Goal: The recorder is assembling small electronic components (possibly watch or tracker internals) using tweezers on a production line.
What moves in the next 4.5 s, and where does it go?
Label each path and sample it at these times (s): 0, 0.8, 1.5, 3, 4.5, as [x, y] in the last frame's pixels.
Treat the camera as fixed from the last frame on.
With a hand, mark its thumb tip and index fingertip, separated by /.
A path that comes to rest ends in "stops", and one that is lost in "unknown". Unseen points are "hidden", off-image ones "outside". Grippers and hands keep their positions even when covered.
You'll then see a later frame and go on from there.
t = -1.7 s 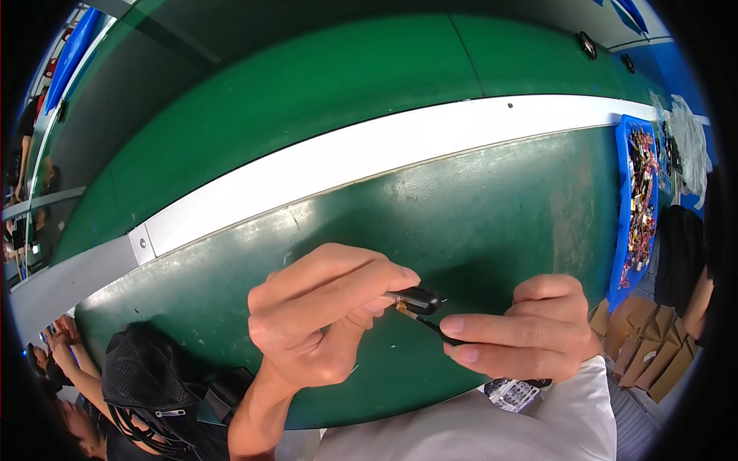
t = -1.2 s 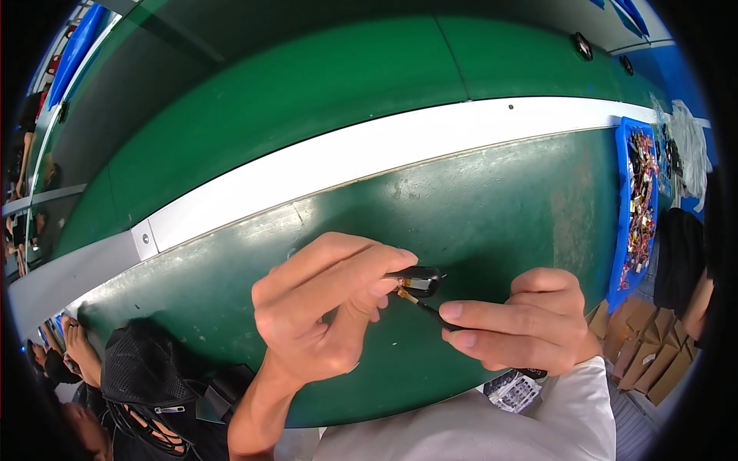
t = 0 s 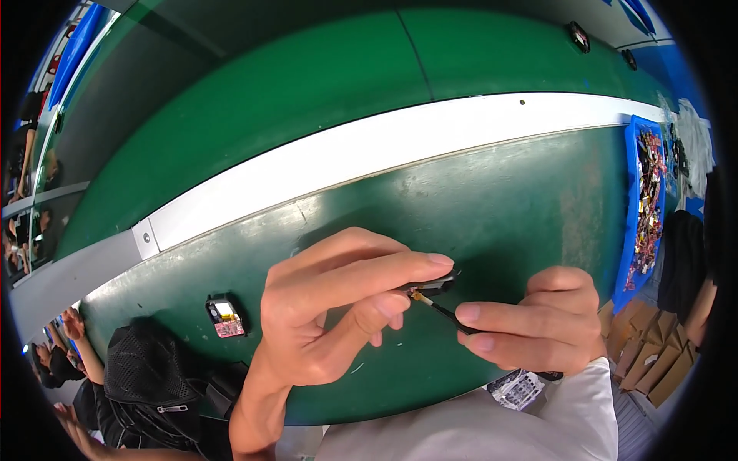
black tweezers: [479, 332] [489, 329] [501, 321] [489, 339] [499, 315]
black watch case with red circuit board: [427, 285] [421, 288] [412, 277] [414, 292] [407, 279]
left hand: [405, 290]/[427, 260] [400, 299]/[432, 261] [387, 298]/[421, 244] [393, 301]/[428, 261] [390, 293]/[420, 254]
right hand: [478, 325]/[478, 332] [493, 323]/[480, 326] [468, 321]/[502, 324] [483, 329]/[478, 335] [470, 308]/[478, 311]

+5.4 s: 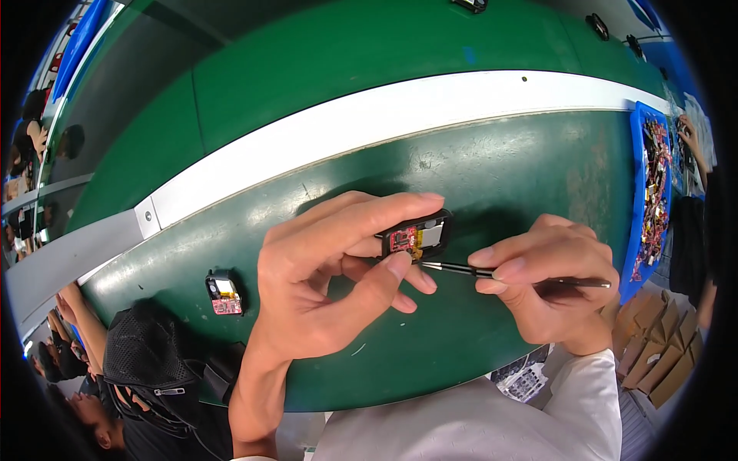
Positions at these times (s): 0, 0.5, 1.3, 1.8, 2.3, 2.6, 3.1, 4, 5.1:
black tweezers: [515, 277] [503, 295] [500, 301] [497, 301] [513, 287] [507, 291] [503, 291] [527, 257] [521, 131]
black watch case with red circuit board: [415, 237] [418, 238] [418, 237] [419, 241] [415, 237] [416, 242] [417, 241] [438, 228] [95, 159]
left hand: [390, 260]/[431, 197] [391, 256]/[425, 201] [388, 257]/[427, 199] [386, 257]/[428, 204] [392, 254]/[429, 199] [385, 253]/[426, 204] [387, 254]/[428, 207] [371, 231]/[393, 180] [166, 99]/[148, 93]
right hand: [481, 278]/[495, 271] [473, 288]/[489, 295] [474, 289]/[480, 292] [470, 287]/[475, 289] [476, 281]/[499, 290] [477, 282]/[496, 290] [478, 282]/[487, 292] [475, 258]/[492, 252] [497, 137]/[508, 121]

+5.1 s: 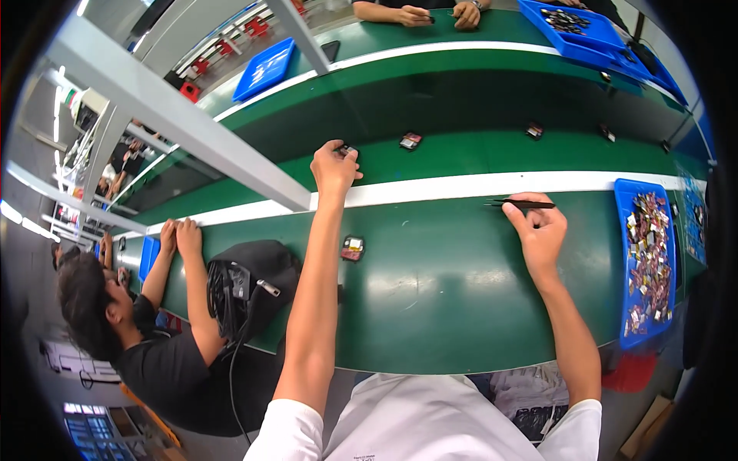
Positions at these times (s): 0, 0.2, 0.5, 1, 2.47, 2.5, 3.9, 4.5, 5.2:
black tweezers: [521, 204] [523, 208] [516, 212] [504, 224] [502, 248] [502, 248] [502, 245] [502, 259] [501, 260]
black watch case with red circuit board: [345, 151] [311, 169] stops
black watch case with red circuit board: [353, 248] [353, 248] [360, 248] [432, 228] [456, 253] [456, 252] [452, 255] stops
left hand: [354, 152]/[340, 143] [334, 187]/[317, 182] [357, 243]/[347, 248] [424, 224]/[423, 225] [458, 261]/[467, 244] [459, 261]/[468, 244] [453, 253]/[458, 251] [456, 254]/[461, 250] [455, 254]/[456, 254]
right hand: [508, 207]/[514, 199] [509, 210]/[515, 202] [503, 214]/[508, 207] [496, 228]/[500, 219] [487, 258]/[494, 247] [487, 258]/[494, 247] [491, 254]/[499, 239] [484, 272]/[494, 260] [482, 266]/[489, 257]

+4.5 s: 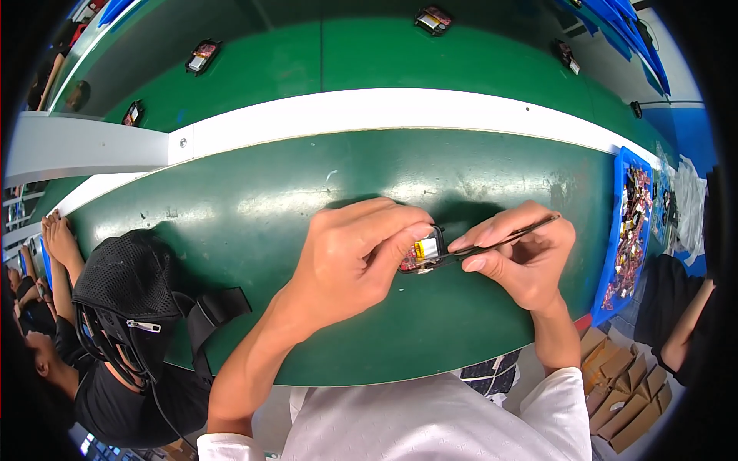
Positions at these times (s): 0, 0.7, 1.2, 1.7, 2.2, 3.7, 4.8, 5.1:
black tweezers: [494, 242] [501, 256] [493, 251] [497, 276] [492, 287] [478, 283] [468, 286] [498, 265]
black watch case with red circuit board: [422, 250] [420, 253] [425, 265] [418, 263] [417, 264] [417, 271] [412, 278] [412, 258]
left hand: [417, 227]/[426, 220] [417, 228]/[418, 226] [422, 243]/[429, 238] [420, 239]/[423, 237] [414, 241]/[421, 236] [420, 247]/[423, 248] [394, 251]/[416, 253] [407, 230]/[413, 233]
right hand: [462, 257]/[481, 243] [467, 259]/[482, 250] [460, 257]/[474, 252] [463, 283]/[479, 269] [454, 294]/[468, 284] [449, 289]/[460, 285] [443, 293]/[453, 285] [465, 272]/[468, 258]

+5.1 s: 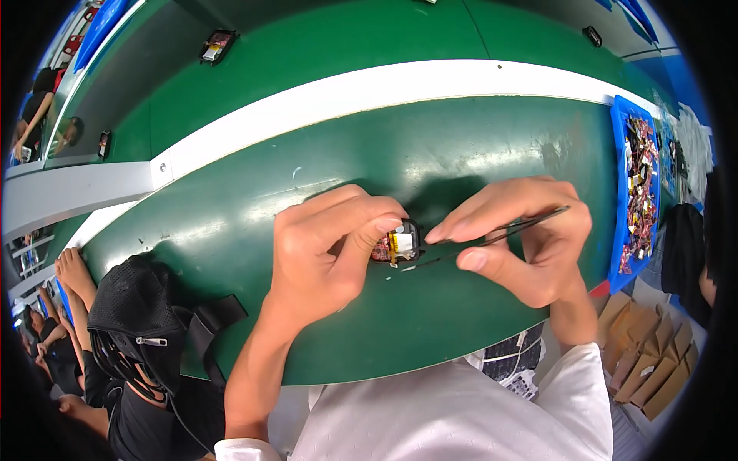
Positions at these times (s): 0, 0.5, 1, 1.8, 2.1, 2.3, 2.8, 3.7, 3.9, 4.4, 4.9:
black tweezers: [487, 240] [470, 256] [470, 251] [470, 261] [469, 262] [467, 263] [471, 261] [496, 223] [502, 215] [498, 204] [477, 227]
black watch case with red circuit board: [395, 243] [394, 246] [397, 252] [401, 252] [401, 255] [403, 258] [403, 254] [373, 201] [376, 191] [391, 200] [399, 213]
left hand: [386, 215]/[394, 217] [387, 214]/[392, 216] [391, 220]/[397, 220] [392, 224]/[399, 223] [394, 225]/[400, 224] [398, 230]/[403, 228] [396, 232]/[404, 225] [369, 207]/[358, 172] [371, 205]/[355, 152] [388, 218]/[395, 165] [399, 229]/[406, 177]
right hand: [451, 252]/[451, 236] [442, 266]/[443, 253] [438, 258]/[437, 244] [443, 267]/[447, 258] [442, 270]/[444, 258] [439, 271]/[443, 262] [437, 269]/[446, 261] [468, 229]/[481, 219] [470, 219]/[483, 201] [477, 210]/[484, 190] [429, 224]/[423, 205]

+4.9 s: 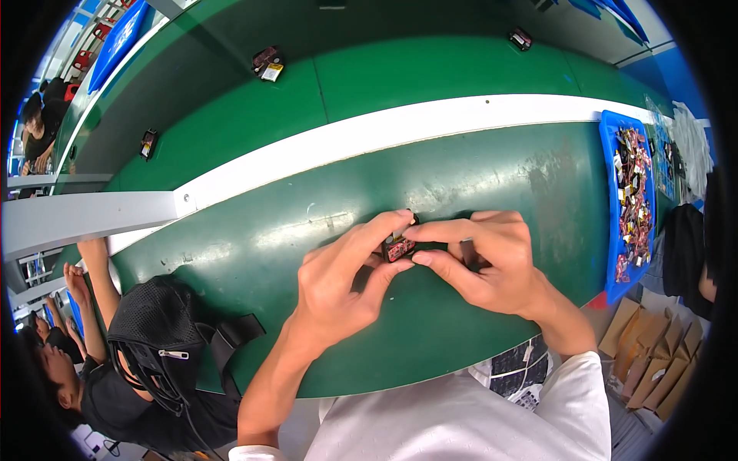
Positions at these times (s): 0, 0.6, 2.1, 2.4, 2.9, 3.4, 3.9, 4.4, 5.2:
black tweezers: [468, 251] [462, 247] [493, 220] [511, 240] [496, 212] [481, 239] [472, 242] [473, 234] [472, 247]
black watch case with red circuit board: [399, 242] [401, 252] [391, 232] [388, 228] [393, 227] [397, 234] [397, 240] stops
left hand: [400, 255]/[403, 211] [405, 262]/[409, 225] [388, 240]/[379, 208] [394, 242]/[365, 203] [399, 245]/[366, 203] [411, 254]/[376, 215] [414, 260]/[372, 223] [413, 257]/[371, 221] [408, 251]/[366, 225]
right hand: [426, 250]/[419, 234] [423, 251]/[426, 239] [530, 161]/[469, 205] [538, 158]/[490, 230] [492, 210]/[496, 178] [456, 244]/[472, 224] [443, 245]/[455, 224] [445, 239]/[457, 215] [443, 247]/[450, 229]

